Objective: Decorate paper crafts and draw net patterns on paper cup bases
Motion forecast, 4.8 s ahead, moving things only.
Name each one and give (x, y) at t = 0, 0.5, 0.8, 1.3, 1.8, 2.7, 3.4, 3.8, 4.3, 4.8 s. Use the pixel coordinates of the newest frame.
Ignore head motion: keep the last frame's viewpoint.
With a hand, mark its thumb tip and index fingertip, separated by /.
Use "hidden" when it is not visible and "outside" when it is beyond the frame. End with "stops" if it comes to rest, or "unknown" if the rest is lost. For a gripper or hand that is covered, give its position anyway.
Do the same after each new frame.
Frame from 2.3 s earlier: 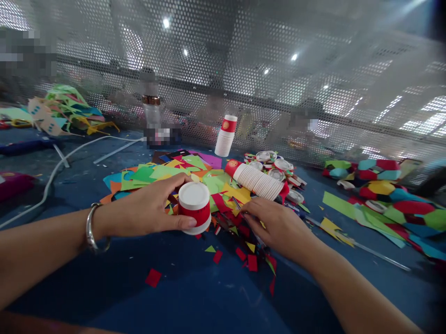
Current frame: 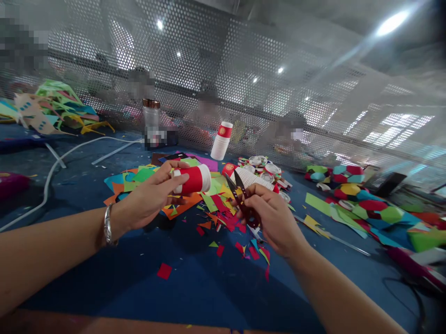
red and white paper cup: (192, 180) (206, 190) (206, 192) (206, 191) (203, 183) (204, 180) stops
dark metal scissors: (243, 200) (231, 187) (232, 189) (233, 191) (229, 200) (211, 207) stops
left hand: (191, 174)/(189, 170) (205, 199)/(204, 179) (207, 196)/(206, 184) (204, 194)/(201, 182) (202, 190)/(199, 175) (203, 192)/(197, 173) (202, 195)/(192, 179) (201, 194)/(190, 178) (200, 196)/(193, 178) (197, 197)/(192, 177)
right hand: (245, 201)/(244, 202) (224, 186)/(225, 195) (221, 188)/(223, 200) (225, 191)/(224, 198) (230, 191)/(220, 201) (213, 199)/(206, 220) stops

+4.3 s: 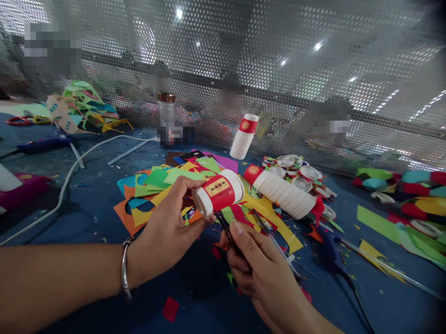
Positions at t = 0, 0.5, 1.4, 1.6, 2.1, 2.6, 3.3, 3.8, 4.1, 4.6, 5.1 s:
red and white paper cup: (220, 193) (220, 191) (226, 202) (228, 205) (227, 205) (229, 205) (232, 202) (235, 202) (230, 197) (232, 205) (232, 206)
dark metal scissors: (226, 229) (227, 230) (229, 235) stops

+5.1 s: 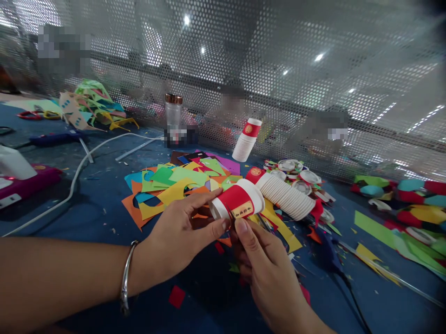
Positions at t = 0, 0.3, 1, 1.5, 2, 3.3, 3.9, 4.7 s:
left hand: (233, 220)/(235, 196) (231, 218)/(229, 187) (230, 221)/(231, 190) (231, 218)/(224, 187) (231, 217)/(227, 184) (229, 218)/(214, 193) (233, 219)/(223, 194) (234, 221)/(232, 197)

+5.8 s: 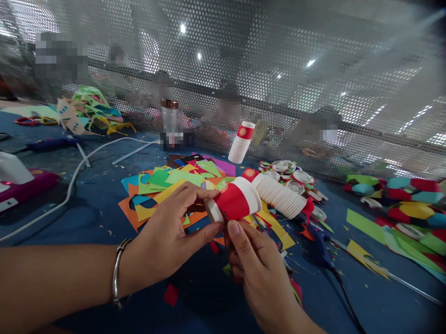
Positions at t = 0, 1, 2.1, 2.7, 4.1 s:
red and white paper cup: (233, 201) (231, 201) (231, 194) (228, 186) (231, 200)
dark metal scissors: (229, 233) (227, 231) (230, 225) (227, 222) (227, 233)
left hand: (224, 223)/(219, 197) (225, 219)/(228, 191) (218, 214)/(221, 176) (216, 210)/(216, 173) (221, 212)/(211, 203)

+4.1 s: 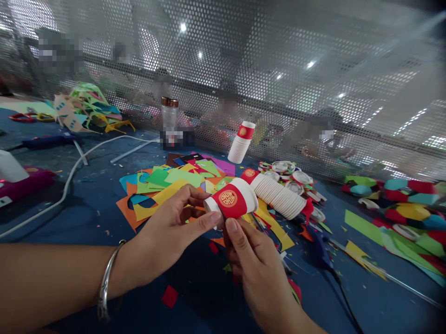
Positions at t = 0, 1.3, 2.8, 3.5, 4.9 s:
red and white paper cup: (231, 200) (236, 198) (238, 196) (242, 197) (245, 200)
dark metal scissors: (227, 234) (231, 233) (230, 224) (230, 229) hidden
left hand: (222, 212)/(211, 203) (224, 220)/(213, 202) (216, 221)/(213, 195) (226, 218)/(215, 198) (225, 224)/(208, 203)

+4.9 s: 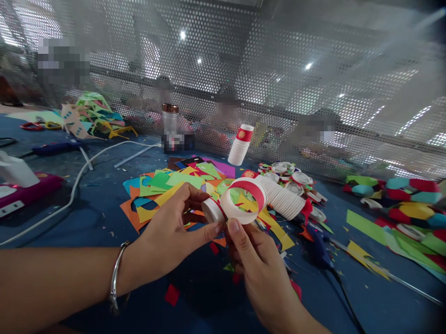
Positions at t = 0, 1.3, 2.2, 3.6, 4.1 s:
red and white paper cup: (242, 200) (216, 186) stops
left hand: (224, 223)/(207, 204) (222, 215)/(213, 202) (222, 212)/(214, 203) (220, 211)/(213, 204) (220, 225)/(213, 204)

